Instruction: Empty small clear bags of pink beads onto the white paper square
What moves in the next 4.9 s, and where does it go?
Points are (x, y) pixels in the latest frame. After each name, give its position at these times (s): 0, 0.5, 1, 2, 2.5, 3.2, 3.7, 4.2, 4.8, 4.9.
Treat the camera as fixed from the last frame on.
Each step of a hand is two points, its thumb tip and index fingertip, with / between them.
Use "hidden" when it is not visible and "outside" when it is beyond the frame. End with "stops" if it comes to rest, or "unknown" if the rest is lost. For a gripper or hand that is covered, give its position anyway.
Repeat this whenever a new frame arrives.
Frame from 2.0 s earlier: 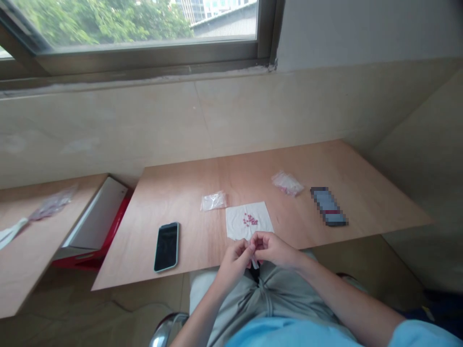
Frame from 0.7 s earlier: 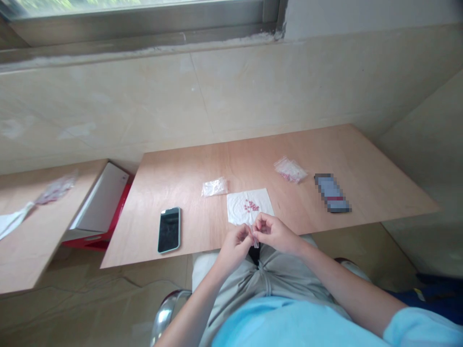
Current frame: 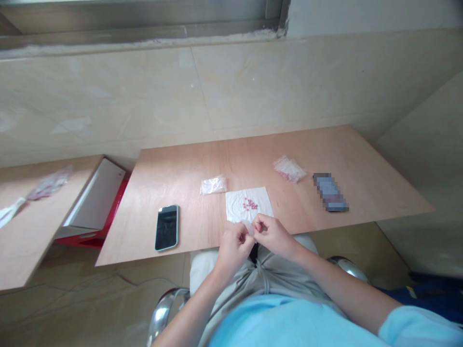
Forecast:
small clear plastic bag: (250, 229) (259, 228) (246, 229) (238, 205) (242, 201) (212, 194) (217, 185) (216, 181) stops
left hand: (249, 237)/(247, 243) (261, 242)/(255, 217) (256, 234)/(255, 221) (242, 212)/(237, 200) (243, 211)/(240, 199) (209, 183)/(217, 181) (221, 188)/(220, 177) (226, 187)/(221, 174) (218, 185)/(216, 172) (215, 183)/(213, 172)
right hand: (256, 233)/(261, 232) (258, 229)/(265, 225) (257, 232)/(251, 236) (247, 212)/(245, 192) (245, 211)/(246, 193) (248, 208)/(247, 192) (247, 208)/(245, 193) (270, 174)/(268, 163) (284, 155)/(282, 157) (286, 155)/(284, 158)

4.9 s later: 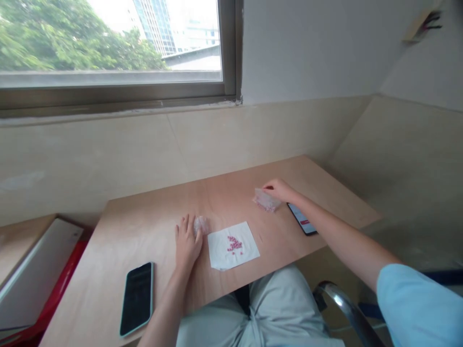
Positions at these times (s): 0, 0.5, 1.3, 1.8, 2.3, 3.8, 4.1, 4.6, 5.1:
small clear plastic bag: (265, 198) (244, 242) (245, 284) (240, 275) (239, 281) (222, 248) (228, 242) (228, 243) (212, 249)
left hand: (199, 229)/(196, 217) (228, 263)/(233, 263) (243, 280)/(247, 295) (236, 287)/(234, 301) (253, 292)/(241, 263) (227, 249)/(223, 243) (231, 251)/(225, 245) (234, 252)/(229, 242) (207, 235)/(220, 236)
right hand: (262, 191)/(262, 194) (254, 242)/(253, 242) (243, 286)/(248, 288) (248, 274)/(250, 274) (244, 276)/(244, 276) (235, 257)/(233, 234) (231, 256)/(231, 232) stops

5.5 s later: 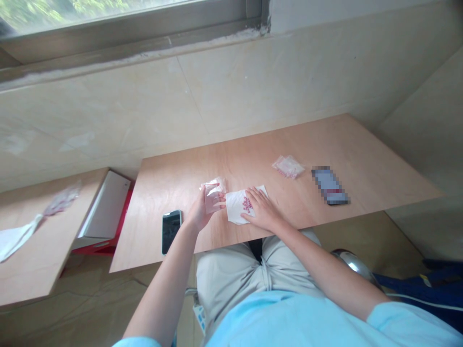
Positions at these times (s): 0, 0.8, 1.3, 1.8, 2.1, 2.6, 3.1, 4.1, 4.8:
small clear plastic bag: (213, 197) (243, 202) (230, 184) (216, 185) (218, 184) (212, 184) (212, 184) (212, 184) hidden
small clear plastic bag: hidden hidden hidden hidden hidden hidden (277, 167) (248, 218) (254, 233)
left hand: (206, 185)/(220, 186) (250, 202)/(243, 203) (235, 187)/(232, 183) (218, 186)/(218, 177) (221, 191)/(220, 179) (221, 190)/(219, 177) (219, 191)/(210, 176) (240, 219)/(227, 202) (256, 227)/(255, 237)
right hand: (242, 215)/(245, 191) (243, 214)/(245, 193) (243, 214)/(245, 192) (243, 214)/(244, 192) (242, 214)/(243, 192) (277, 163)/(277, 156) (278, 162)/(277, 162) (256, 224)/(250, 218) (253, 234)/(253, 224)

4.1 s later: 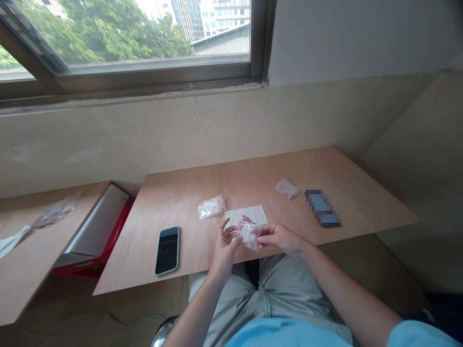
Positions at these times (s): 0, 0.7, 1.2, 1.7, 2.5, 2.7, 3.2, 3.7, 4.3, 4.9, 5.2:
small clear plastic bag: (250, 235) (253, 245) (250, 248) (251, 247) (257, 242) (255, 247) (253, 246) (251, 252) (239, 240) (242, 220) (245, 219)
left hand: (242, 235)/(230, 219) (258, 243)/(256, 254) (255, 244)/(254, 252) (256, 244)/(255, 255) (257, 250)/(256, 239) (266, 257)/(261, 232) (264, 252)/(259, 237) (256, 241)/(256, 235) (244, 232)/(244, 228) (241, 231)/(242, 223) (244, 232)/(244, 223)
right hand: (257, 241)/(251, 235) (254, 250)/(254, 241) (255, 247)/(253, 239) (255, 246)/(256, 237) (259, 245)/(260, 238) (260, 245)/(261, 237) (260, 242)/(261, 236) (257, 242)/(257, 245) (257, 233)/(257, 216) (241, 234)/(243, 210) (242, 234)/(243, 211)

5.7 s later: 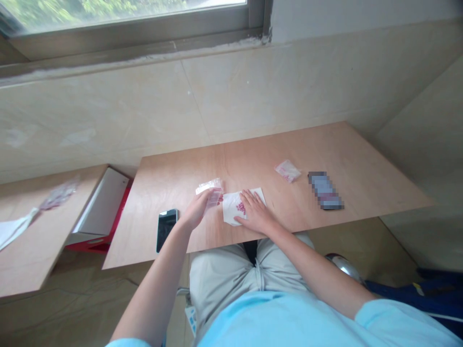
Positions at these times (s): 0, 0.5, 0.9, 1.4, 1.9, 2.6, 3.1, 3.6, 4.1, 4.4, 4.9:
small clear plastic bag: (213, 199) (216, 186) (216, 184) (201, 186) (201, 186) hidden hidden hidden hidden hidden hidden
small clear plastic bag: hidden hidden hidden (277, 169) (285, 169) (250, 227) (244, 231) (247, 229) (243, 226) (247, 224) (245, 229)
left hand: (214, 190)/(222, 191) (213, 191)/(210, 180) (222, 196)/(215, 182) (219, 194)/(207, 178) (220, 200)/(223, 196) (243, 228)/(242, 234) (245, 226)/(244, 237) (243, 232)/(242, 239) (238, 232)/(238, 238) (252, 240)/(247, 213) (252, 235)/(249, 217)
right hand: (236, 219)/(240, 194) (237, 218)/(240, 193) (243, 205)/(244, 187) (281, 168)/(277, 166) (278, 169)/(279, 171) (248, 227)/(245, 224) (242, 233)/(244, 226) (244, 233)/(245, 222) (247, 227)/(248, 219) (247, 227)/(251, 217) (250, 226)/(251, 224)

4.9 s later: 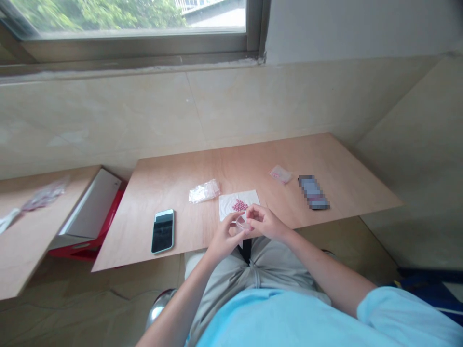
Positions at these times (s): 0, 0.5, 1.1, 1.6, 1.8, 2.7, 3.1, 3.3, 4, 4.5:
small clear plastic bag: (242, 225) (237, 231) (241, 223) (235, 222) (219, 215) (227, 205) (208, 192) (192, 184) (210, 187) (210, 187)
left hand: (248, 230)/(246, 215) (241, 219)/(245, 221) (245, 230)/(248, 218) (238, 223)/(241, 215) (228, 219)/(227, 208) (231, 213)/(230, 201) (203, 187)/(210, 185) (196, 183)/(199, 175) (215, 193)/(209, 181) (207, 190)/(204, 180)
right hand: (246, 221)/(247, 220) (244, 222)/(242, 226) (248, 216)/(248, 221) (247, 219)/(243, 211) (250, 212)/(249, 197) (235, 215)/(236, 197) (237, 214)/(237, 196) (237, 214)/(237, 196) (262, 175)/(263, 166) (278, 167)/(278, 166)

